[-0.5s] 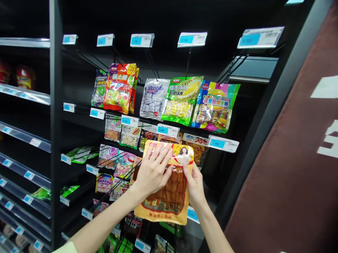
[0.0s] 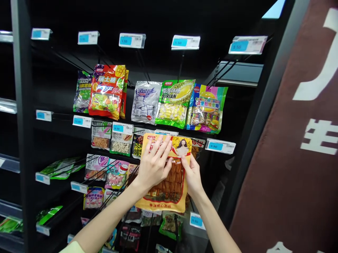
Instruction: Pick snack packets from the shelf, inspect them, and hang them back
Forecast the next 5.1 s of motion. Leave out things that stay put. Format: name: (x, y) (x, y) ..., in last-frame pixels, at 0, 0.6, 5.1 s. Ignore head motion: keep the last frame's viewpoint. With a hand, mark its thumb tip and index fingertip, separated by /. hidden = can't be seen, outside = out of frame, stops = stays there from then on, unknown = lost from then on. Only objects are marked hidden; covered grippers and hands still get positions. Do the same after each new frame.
left hand: (171, 159)/(173, 142) (168, 164)/(170, 148) unknown
right hand: (183, 157)/(180, 149) (179, 162)/(178, 155) unknown

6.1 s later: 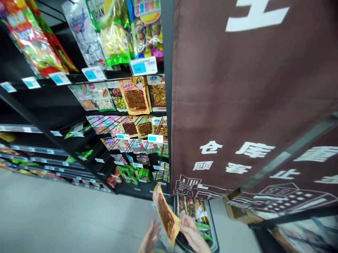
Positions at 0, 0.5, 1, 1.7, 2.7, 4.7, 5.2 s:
yellow spicy skewer snack packet: (166, 215) (165, 224) (172, 221) (176, 223) (179, 221) (167, 220) (166, 221)
left hand: (153, 217)/(159, 217) (159, 222)/(161, 216) (166, 223)/(166, 219) (168, 229)/(172, 221) (172, 230)/(177, 221) unknown
right hand: (178, 223)/(184, 227) (177, 235)/(174, 227) (184, 222)/(178, 220) (189, 224)/(185, 219) (189, 229)/(183, 214) (167, 241)/(162, 231) (167, 238)/(163, 224)

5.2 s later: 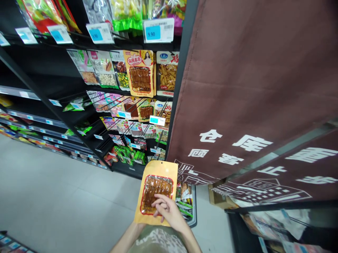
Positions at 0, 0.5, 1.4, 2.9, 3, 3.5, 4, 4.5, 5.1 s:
yellow spicy skewer snack packet: (157, 193) (159, 191) (166, 182) (142, 155) (138, 140) (118, 122) (109, 122) (90, 128) (87, 133)
right hand: (156, 206)/(154, 196) (163, 205)/(157, 197) (166, 201)/(165, 189) (150, 158)/(151, 155) (145, 146)/(144, 143) (126, 129)/(128, 125) (120, 123)/(123, 124) (99, 125)/(102, 128) (94, 128)/(98, 131)

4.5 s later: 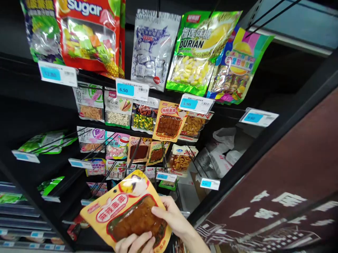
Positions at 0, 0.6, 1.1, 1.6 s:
yellow spicy skewer snack packet: (129, 216) (120, 226) (166, 178) (184, 149)
right hand: (153, 209)/(148, 209) (144, 218)/(142, 217) (186, 173)/(191, 158) (203, 153)/(213, 142)

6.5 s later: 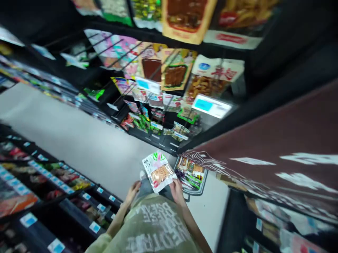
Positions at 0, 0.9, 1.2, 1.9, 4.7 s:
white shredded squid packet: (159, 171) (118, 158) (123, 159) (139, 153) (141, 157)
left hand: (142, 180)/(142, 182) (114, 176)/(118, 168) (119, 176)/(121, 168) (134, 172)/(133, 159) unknown
right hand: (173, 178)/(173, 179) (128, 168)/(132, 165) (126, 175)/(130, 169) (142, 165)/(145, 160) (150, 157)/(157, 150)

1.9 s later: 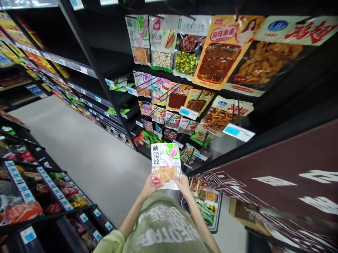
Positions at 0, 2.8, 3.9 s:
white shredded squid packet: (166, 166) (169, 170) (151, 181)
right hand: (171, 177)/(171, 174) (179, 170)/(181, 166) (157, 178)/(156, 177)

